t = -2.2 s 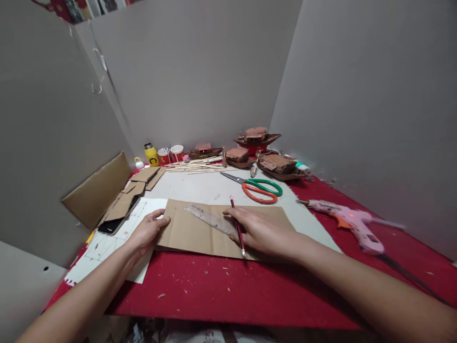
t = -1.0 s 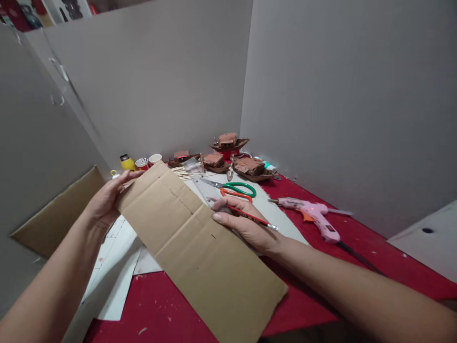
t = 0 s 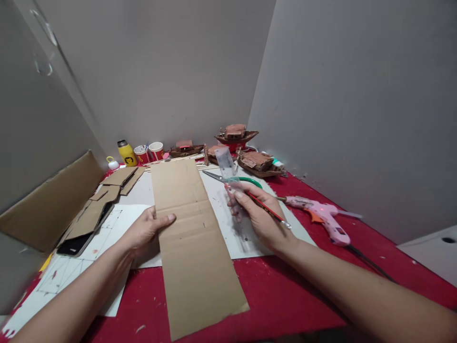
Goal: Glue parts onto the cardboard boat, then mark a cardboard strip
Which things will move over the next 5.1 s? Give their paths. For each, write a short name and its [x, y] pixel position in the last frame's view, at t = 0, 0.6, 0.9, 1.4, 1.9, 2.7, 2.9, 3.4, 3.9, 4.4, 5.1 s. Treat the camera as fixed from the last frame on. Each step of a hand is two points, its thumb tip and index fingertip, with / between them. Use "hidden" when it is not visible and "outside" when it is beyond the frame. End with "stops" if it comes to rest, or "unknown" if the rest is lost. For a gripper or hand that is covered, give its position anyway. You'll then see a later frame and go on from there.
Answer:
long brown cardboard strip: [190, 233] [197, 242] stops
clear plastic ruler: [229, 177] [212, 224] [206, 239] [204, 241] [202, 243] stops
red pencil: [266, 208] [239, 224] [242, 228] [248, 218] [249, 216] [244, 201] [239, 196] [229, 193] [227, 194] [226, 194] [220, 197]
left hand: [177, 216]/[181, 208] [180, 215]/[179, 196] [200, 237]/[200, 210] [201, 234]/[202, 206] [198, 240]/[200, 205] [201, 242]/[201, 208] stops
right hand: [234, 191]/[229, 184] [215, 223]/[211, 202] [217, 218]/[209, 210] [225, 204]/[216, 197] [229, 202]/[220, 191] [221, 197]/[214, 201] [215, 198]/[213, 199] [208, 198]/[210, 200] [207, 198]/[208, 200] [207, 200]/[208, 202] [208, 209]/[212, 212]

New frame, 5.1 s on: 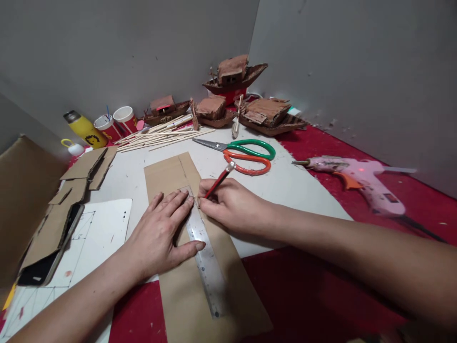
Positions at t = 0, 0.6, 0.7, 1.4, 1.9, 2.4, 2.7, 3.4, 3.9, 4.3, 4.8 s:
clear plastic ruler: [201, 249] [200, 249] [199, 250] [200, 261] [211, 293] [216, 285] [200, 288] [195, 254] [202, 246] stops
red pencil: [218, 182] [219, 193] [221, 193] [280, 180] [236, 225] [227, 236] [260, 329] [247, 263] [247, 248] [246, 246] [244, 244]
left hand: [201, 246]/[195, 199] [202, 247]/[196, 200] [203, 248]/[195, 200] [199, 258]/[186, 210] [158, 242]/[153, 215] [145, 227]/[146, 216] [148, 265]/[150, 242] outside/[198, 283] [209, 318]/[208, 283] [201, 315]/[203, 283] [208, 332]/[202, 278]
right hand: [202, 201]/[209, 208] [206, 212]/[211, 220] [206, 215]/[213, 222] [217, 184]/[211, 195] [216, 221]/[208, 202] [214, 239]/[202, 208] [233, 315]/[214, 285] [233, 243]/[209, 238] [238, 235]/[212, 227] [238, 235]/[211, 225] [236, 237]/[212, 223]

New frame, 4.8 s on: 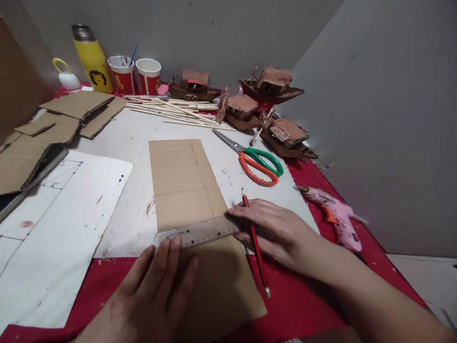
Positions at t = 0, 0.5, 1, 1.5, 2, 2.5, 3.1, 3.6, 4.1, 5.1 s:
long brown cardboard strip: [196, 221] [196, 221] [196, 221] [196, 221] [196, 221] [196, 221] [196, 221] [196, 221] [196, 221] [216, 257]
clear plastic ruler: [201, 232] [212, 229] [212, 229] [211, 229] [211, 228] [211, 229] [210, 228] [205, 238] [218, 191] [214, 141]
red pencil: [255, 240] [330, 281] [313, 276] [311, 277] [311, 274] [311, 268] [352, 278] [273, 250] [278, 228] [267, 230]
left hand: [186, 313]/[195, 262] [193, 337]/[190, 257] [195, 335]/[192, 256] [195, 335]/[189, 255] [184, 315]/[191, 258] [192, 333]/[191, 257] [199, 336]/[190, 253] [183, 320]/[193, 252] [129, 188]/[133, 182] [158, 144]/[166, 129]
right hand: [243, 232]/[227, 212] [250, 251]/[244, 251] [240, 247]/[239, 252] [239, 246]/[236, 252] [239, 245]/[239, 254] [239, 245]/[241, 255] [255, 237]/[243, 236] [246, 242]/[232, 217] [251, 213]/[245, 183] [255, 203]/[258, 149]

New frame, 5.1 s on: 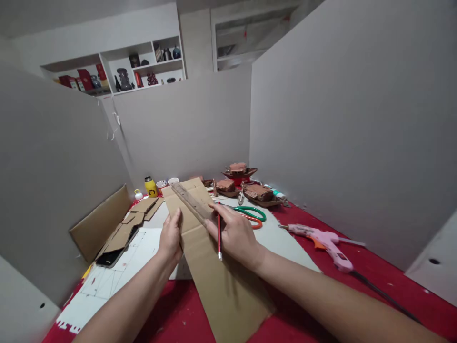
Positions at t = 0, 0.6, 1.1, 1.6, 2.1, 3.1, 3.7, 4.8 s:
long brown cardboard strip: [210, 253] [205, 252] [212, 257] [218, 264] [211, 261] [214, 265] [216, 272] [209, 262]
clear plastic ruler: [193, 206] [185, 219] [194, 232] [197, 231] [191, 226] [192, 236] [196, 236] [211, 246]
red pencil: [219, 232] [205, 249] [247, 220] [254, 224] [248, 230] [231, 234] [244, 270] [242, 255]
left hand: [182, 209]/[184, 206] [185, 213]/[182, 208] [187, 214]/[191, 215] [193, 218]/[198, 220] [187, 213]/[191, 217] [183, 221]/[175, 210] [205, 263]/[199, 238] [213, 265]/[211, 231]
right hand: [208, 220]/[207, 206] [192, 232]/[197, 228] [212, 206]/[206, 205] [221, 214]/[214, 210] [216, 221]/[210, 223] [214, 231]/[215, 236] [231, 259]/[224, 243] [229, 244]/[220, 232]

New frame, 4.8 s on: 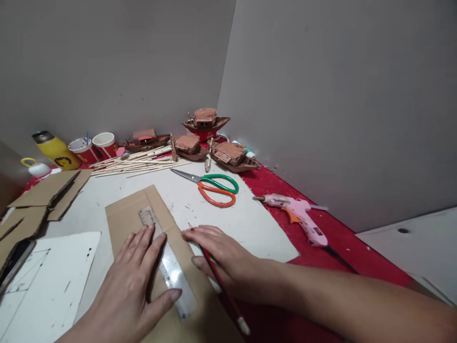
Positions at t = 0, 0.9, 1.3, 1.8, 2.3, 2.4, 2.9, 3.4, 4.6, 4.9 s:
clear plastic ruler: [166, 259] [165, 262] [166, 263] [169, 262] [169, 263] [169, 263] [169, 262] [169, 262] [169, 262] [165, 274]
red pencil: [218, 278] [240, 237] [228, 245] [226, 242] [227, 247] [227, 249] [223, 253] [222, 253] [239, 256] [242, 253]
left hand: [171, 287]/[166, 235] [172, 302]/[166, 238] [172, 300]/[167, 238] [175, 299]/[171, 237] [175, 300]/[171, 237] [175, 299]/[170, 238] [175, 299]/[170, 238] [177, 299]/[171, 239] [177, 301]/[171, 239] [173, 317]/[165, 249]
right hand: [195, 260]/[180, 236] [198, 252]/[197, 253] [192, 258]/[191, 261] [192, 258]/[191, 259] [198, 256]/[192, 262] [197, 258]/[191, 263] [194, 258]/[186, 265] [194, 260]/[185, 267] [206, 272]/[204, 288] [205, 262]/[197, 271]

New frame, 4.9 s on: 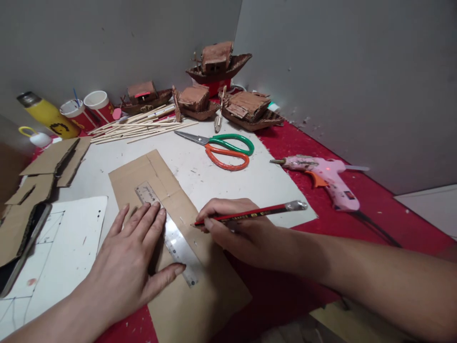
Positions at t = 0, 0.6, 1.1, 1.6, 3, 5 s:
long brown cardboard strip: [172, 240] [172, 240] [172, 240] [172, 240] [163, 234] [169, 224]
clear plastic ruler: [169, 233] [170, 241] [170, 251] [159, 246] hidden hidden
red pencil: [250, 213] [219, 223] [206, 219] [200, 215] [197, 212] [201, 206]
left hand: [178, 267]/[168, 212] [179, 266]/[163, 233] [179, 271]/[179, 239] [157, 248]/[148, 250] [117, 175]/[118, 172] [110, 178]/[112, 176]
right hand: [208, 223]/[200, 231] [195, 216]/[183, 203] [188, 223]/[177, 197] [186, 224]/[176, 194] [191, 217]/[177, 187] unknown

